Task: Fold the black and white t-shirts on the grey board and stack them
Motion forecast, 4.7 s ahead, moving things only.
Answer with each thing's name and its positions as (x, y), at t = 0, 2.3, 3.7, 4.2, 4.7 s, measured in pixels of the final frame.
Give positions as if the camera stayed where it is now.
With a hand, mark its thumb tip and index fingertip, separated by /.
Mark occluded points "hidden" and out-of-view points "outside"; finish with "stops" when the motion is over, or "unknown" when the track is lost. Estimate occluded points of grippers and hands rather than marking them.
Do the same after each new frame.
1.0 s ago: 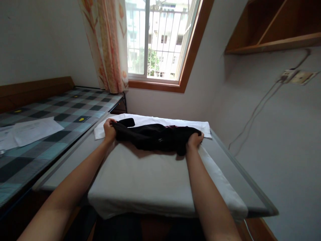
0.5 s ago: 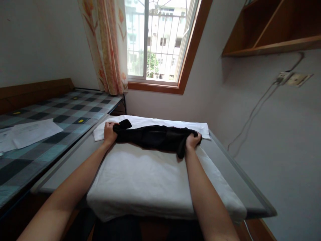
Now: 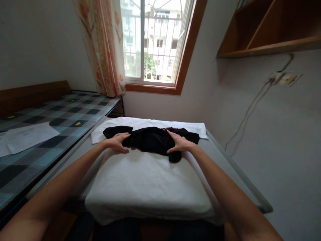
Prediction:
black t-shirt with pink lettering: (151, 139) (156, 169) (152, 168) (153, 160) (151, 161)
right hand: (166, 150)/(166, 130) (197, 104)/(194, 100) (221, 99)/(218, 97) (164, 117)/(167, 112) (164, 127)/(166, 124)

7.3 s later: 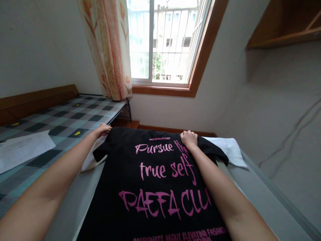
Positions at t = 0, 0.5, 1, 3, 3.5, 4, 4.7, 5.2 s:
black t-shirt with pink lettering: (158, 184) (158, 186) (159, 185) (164, 188) (164, 186) (165, 185) (163, 180) (164, 178)
left hand: (116, 130)/(113, 131) (125, 139)/(126, 135) (114, 129)/(111, 129) (134, 151)/(135, 145) (135, 151)/(135, 145) (135, 150)/(136, 144) (137, 146)/(137, 138) (137, 149)/(137, 142)
right hand: (183, 133)/(183, 135) (183, 133)/(184, 135) (183, 133)/(184, 135) (233, 133)/(228, 132) unknown

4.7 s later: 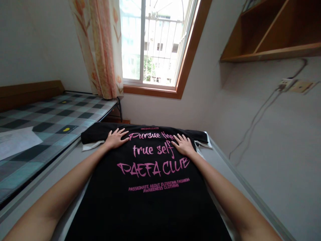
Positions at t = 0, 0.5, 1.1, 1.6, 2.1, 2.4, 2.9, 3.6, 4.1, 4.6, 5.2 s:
black t-shirt with pink lettering: (151, 166) (152, 164) (152, 169) (151, 171) (153, 175) (153, 173) (153, 171) (153, 171) (118, 172) (121, 169) (121, 169)
white t-shirt: (203, 154) (203, 154) (203, 154) (203, 154) (203, 154) (203, 154) (203, 154) outside (211, 175) (209, 156) (188, 165)
left hand: (129, 138)/(129, 132) (128, 141)/(129, 135) (108, 161)/(103, 155) (104, 163)/(101, 162) (100, 187)/(107, 162) (95, 184)/(97, 166) (108, 173)/(107, 160) (110, 185)/(114, 160) (73, 159)/(72, 150) (110, 174)/(111, 160) (116, 193)/(118, 170)
right hand: (172, 142)/(174, 136) (173, 145)/(173, 140) (194, 169)/(198, 173) (201, 171)/(199, 170) (234, 205)/(227, 195) (234, 209)/(235, 200) (198, 174)/(194, 165) (193, 168)/(189, 159) (147, 212)/(154, 188) (182, 142)/(187, 139) (187, 144)/(189, 143)

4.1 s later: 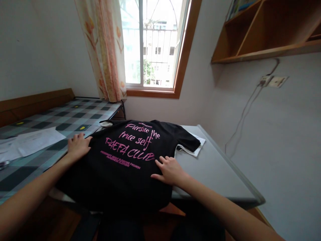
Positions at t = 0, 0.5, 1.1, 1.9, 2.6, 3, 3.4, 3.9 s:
black t-shirt with pink lettering: (129, 153) (131, 153) (130, 153) (145, 146) (143, 142) (143, 134) stops
white t-shirt: (197, 149) (198, 138) (180, 146) (202, 162) (201, 161) (185, 156) (179, 155) (178, 157)
left hand: (96, 145)/(93, 139) (123, 155)/(122, 147) (129, 166)/(128, 152) (146, 159)/(148, 148) (166, 169)/(166, 154) (142, 150)/(150, 143) (136, 152)/(141, 139) (117, 146)/(124, 137)
right hand: (152, 174)/(157, 163) (178, 132)/(182, 130) (183, 134)/(185, 133) (204, 142)/(205, 143) (201, 142)/(202, 142) (188, 139)/(190, 138) (189, 141)/(189, 135) (189, 144)/(186, 142)

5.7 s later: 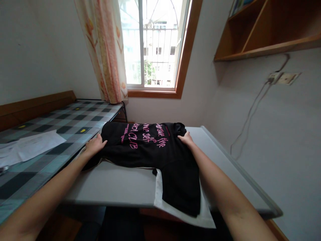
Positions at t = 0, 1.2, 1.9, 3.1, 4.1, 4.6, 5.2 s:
black t-shirt with pink lettering: (143, 144) (139, 151) (141, 151) (142, 148) (145, 144) stops
white t-shirt: (160, 197) (164, 206) (161, 204) (160, 203) (159, 200) (158, 200) (161, 194)
left hand: (106, 140)/(99, 138) (94, 145)/(90, 141) (97, 146)/(91, 139) (101, 141)/(95, 134) (123, 136)/(120, 131) (132, 140)/(131, 134) (138, 143)/(137, 136)
right hand: (178, 137)/(185, 131) (194, 144)/(197, 136) (175, 145)/(176, 139) (179, 146)/(180, 140) (179, 141)/(181, 136) (176, 143)/(177, 136) (171, 144)/(171, 138)

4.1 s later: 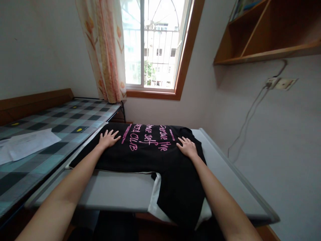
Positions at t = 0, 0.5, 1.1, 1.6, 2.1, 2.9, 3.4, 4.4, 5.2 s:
white t-shirt: (155, 204) (154, 204) (156, 198) (157, 198) (154, 195) stops
left hand: (120, 137)/(117, 131) (129, 141)/(128, 135) (135, 144)/(134, 137) (130, 144)/(126, 135) (129, 142)/(126, 136) (129, 141)/(129, 135) (131, 144)/(129, 137) (132, 145)/(132, 139) (132, 146)/(133, 141)
right hand: (177, 143)/(179, 138) (174, 145)/(175, 138) (169, 146)/(169, 140) (179, 145)/(182, 139) (178, 143)/(181, 139) (177, 143)/(181, 137) (181, 143)/(184, 139) (179, 144)/(181, 139) (179, 145)/(180, 141)

